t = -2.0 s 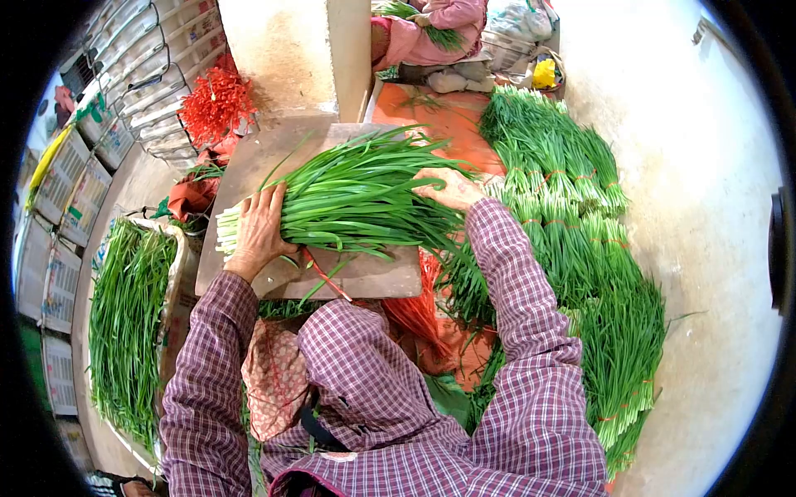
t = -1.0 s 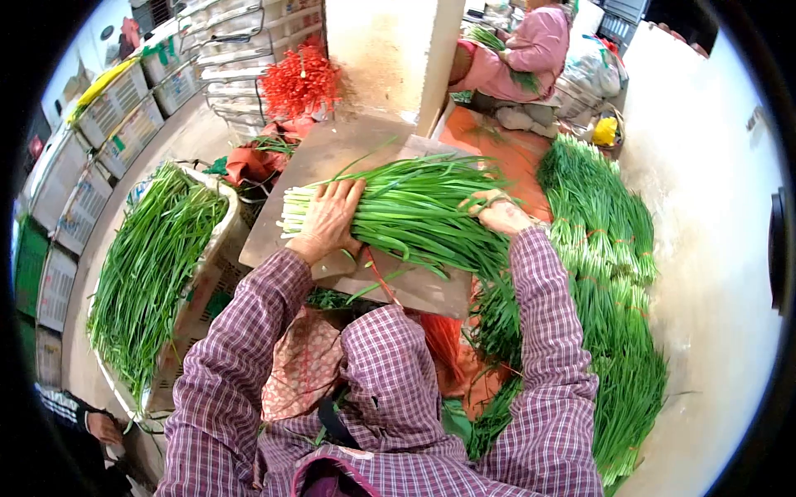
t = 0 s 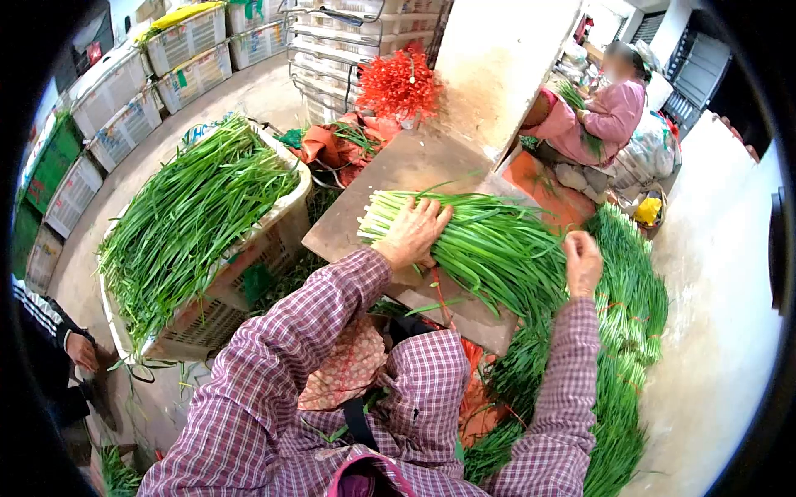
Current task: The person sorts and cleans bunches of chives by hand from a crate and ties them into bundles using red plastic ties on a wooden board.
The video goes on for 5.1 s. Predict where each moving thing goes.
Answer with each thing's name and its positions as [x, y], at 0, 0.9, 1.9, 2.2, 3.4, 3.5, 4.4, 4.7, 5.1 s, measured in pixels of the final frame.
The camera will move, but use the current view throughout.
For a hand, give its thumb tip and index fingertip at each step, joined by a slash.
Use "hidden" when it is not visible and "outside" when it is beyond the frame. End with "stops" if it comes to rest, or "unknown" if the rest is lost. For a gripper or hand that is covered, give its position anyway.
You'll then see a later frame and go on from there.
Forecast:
bunch of green chives: [473, 242] [412, 218] [464, 236] [462, 237] [471, 230] [471, 230] [476, 236] [479, 240] [478, 249]
red plastic tie: [439, 288] [439, 288] [436, 285] [436, 293] [434, 252] [439, 244] [439, 247] stops
left hand: [430, 250]/[447, 206] [430, 221]/[443, 199] [424, 256]/[448, 206] [425, 254]/[448, 206] [424, 248]/[448, 199] [422, 251]/[447, 200] [434, 194]/[427, 191] [444, 213]/[441, 208] [438, 219]/[439, 211]
right hand: [566, 237]/[568, 237] [383, 103]/[381, 107] [449, 307]/[444, 292] [444, 303]/[443, 290] [441, 247]/[446, 245] [446, 239]/[453, 234] [449, 236]/[454, 232] [451, 244]/[456, 241] [447, 245]/[448, 238]

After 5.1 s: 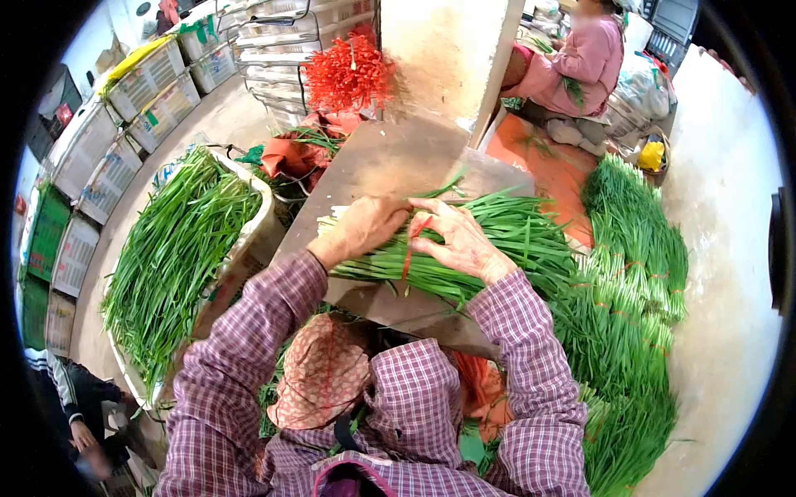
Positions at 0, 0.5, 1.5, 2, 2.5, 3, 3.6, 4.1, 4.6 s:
bunch of green chives: [454, 242] [443, 242] [443, 249] [452, 254] [463, 284] [464, 290] [460, 292] [458, 296] [458, 299]
red plastic tie: [409, 252] [404, 268] [403, 283] [401, 285] [411, 314] [417, 295] [419, 301] stops
left hand: [402, 216]/[404, 206] [387, 180]/[373, 182] [379, 190]/[364, 184] [421, 206]/[410, 201] [423, 243]/[414, 237] [411, 261]/[409, 252] [412, 267]/[411, 261] [414, 277]/[411, 271] [413, 286]/[410, 276]
right hand: [415, 246]/[416, 237] [411, 254]/[414, 246] [407, 273]/[410, 263] [410, 275]/[413, 264] [416, 305]/[423, 300] [418, 283]/[426, 283] [419, 285]/[430, 283] [424, 294]/[432, 292] [423, 297]/[429, 298]

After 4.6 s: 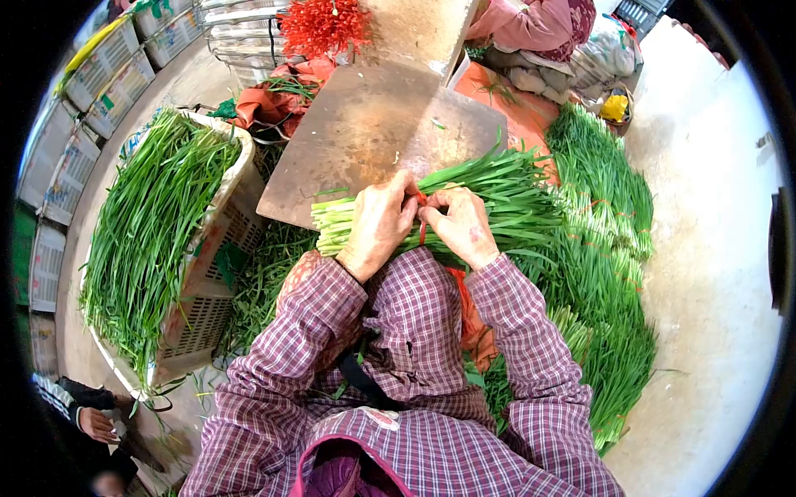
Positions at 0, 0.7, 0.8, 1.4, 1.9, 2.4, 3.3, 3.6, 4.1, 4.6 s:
bunch of green chives: [458, 209] [460, 211] [461, 210] [461, 208] [460, 208] [461, 208] [461, 208] [454, 200] [450, 190] [448, 185]
red plastic tie: [422, 217] [424, 212] [424, 210] [425, 207] [425, 208] [426, 209] [424, 210] [426, 204] [420, 192] [408, 194]
left hand: [415, 199]/[412, 189] [415, 201]/[411, 195] [413, 203]/[410, 197] [418, 235]/[417, 204] [420, 240]/[419, 208] [422, 239]/[418, 208] [418, 237]/[421, 204] [413, 227]/[403, 149] [402, 220]/[397, 159] [401, 194]/[396, 154]
right hand: [424, 211]/[428, 213] [424, 213]/[431, 211] [425, 215]/[431, 212] [422, 222]/[433, 216] [427, 219]/[438, 209] [430, 219]/[436, 209] [428, 219]/[432, 212] [423, 182]/[427, 178] [421, 164]/[424, 161] [412, 170]/[412, 171]

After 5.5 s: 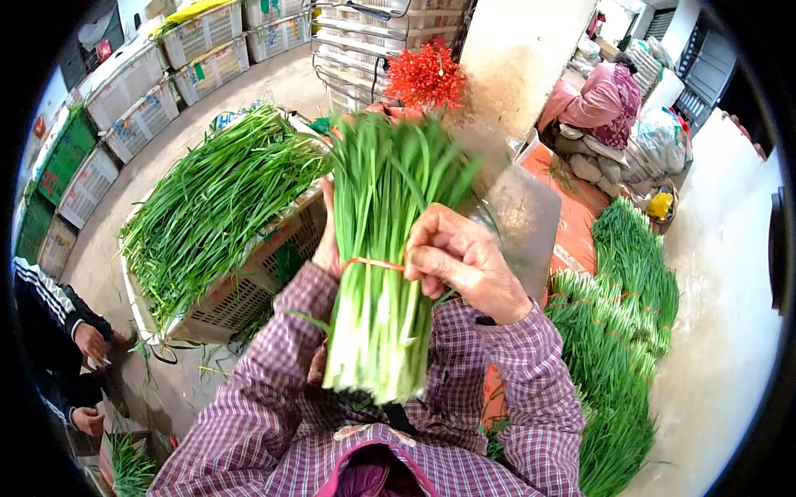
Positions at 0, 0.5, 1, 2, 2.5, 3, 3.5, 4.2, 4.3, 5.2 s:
bunch of green chives: [386, 230] [487, 109] [481, 132] [514, 242] [517, 243] [517, 244] [508, 242] [517, 240] stops
red plastic tie: [376, 263] [470, 184] [477, 210] [486, 244] [486, 254] [486, 254] [486, 254] [486, 251] [487, 246] [485, 242]
left hand: [334, 178]/[392, 184] [482, 96]/[481, 80] [437, 239]/[439, 164] [516, 220]/[481, 188] [461, 278]/[458, 215] [464, 285]/[474, 208] [458, 280]/[481, 214] [458, 274]/[475, 205] [461, 278]/[483, 209] [456, 272]/[483, 213]
right hand: [414, 251]/[413, 250] [523, 153]/[519, 153] [494, 210]/[489, 207] [499, 269]/[491, 268] [504, 285]/[506, 281] [528, 241]/[532, 237] [516, 225]/[517, 222] [494, 282]/[496, 271] [490, 278]/[493, 270] [482, 268]/[486, 261]

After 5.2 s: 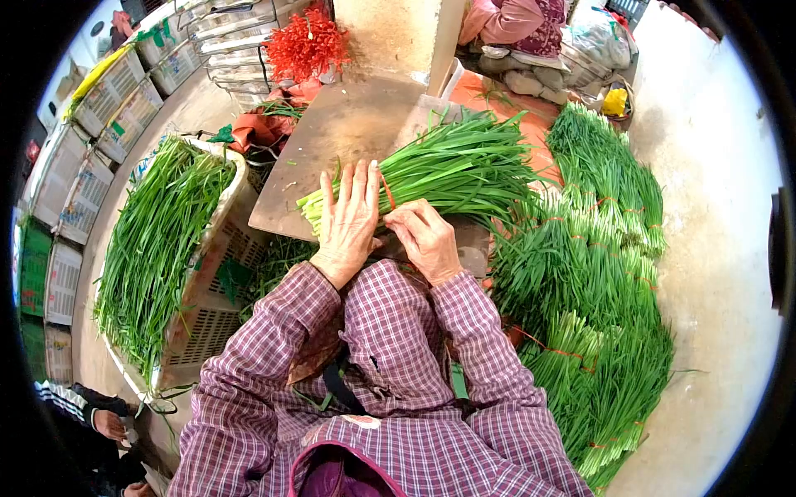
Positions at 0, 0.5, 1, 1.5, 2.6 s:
bunch of green chives: [429, 176] [427, 156] [436, 183] [412, 192] [469, 189]
red plastic tie: [389, 195] [393, 182] [386, 191] [384, 204] [410, 195]
left hand: [373, 237]/[373, 165] [368, 202]/[359, 147] [379, 238]/[378, 174] [380, 224]/[371, 185] [414, 206]/[406, 166]
right hand: [391, 226]/[392, 217] [387, 145]/[383, 146] [381, 147]/[375, 150] [371, 158]/[367, 167] [434, 249]/[419, 242]

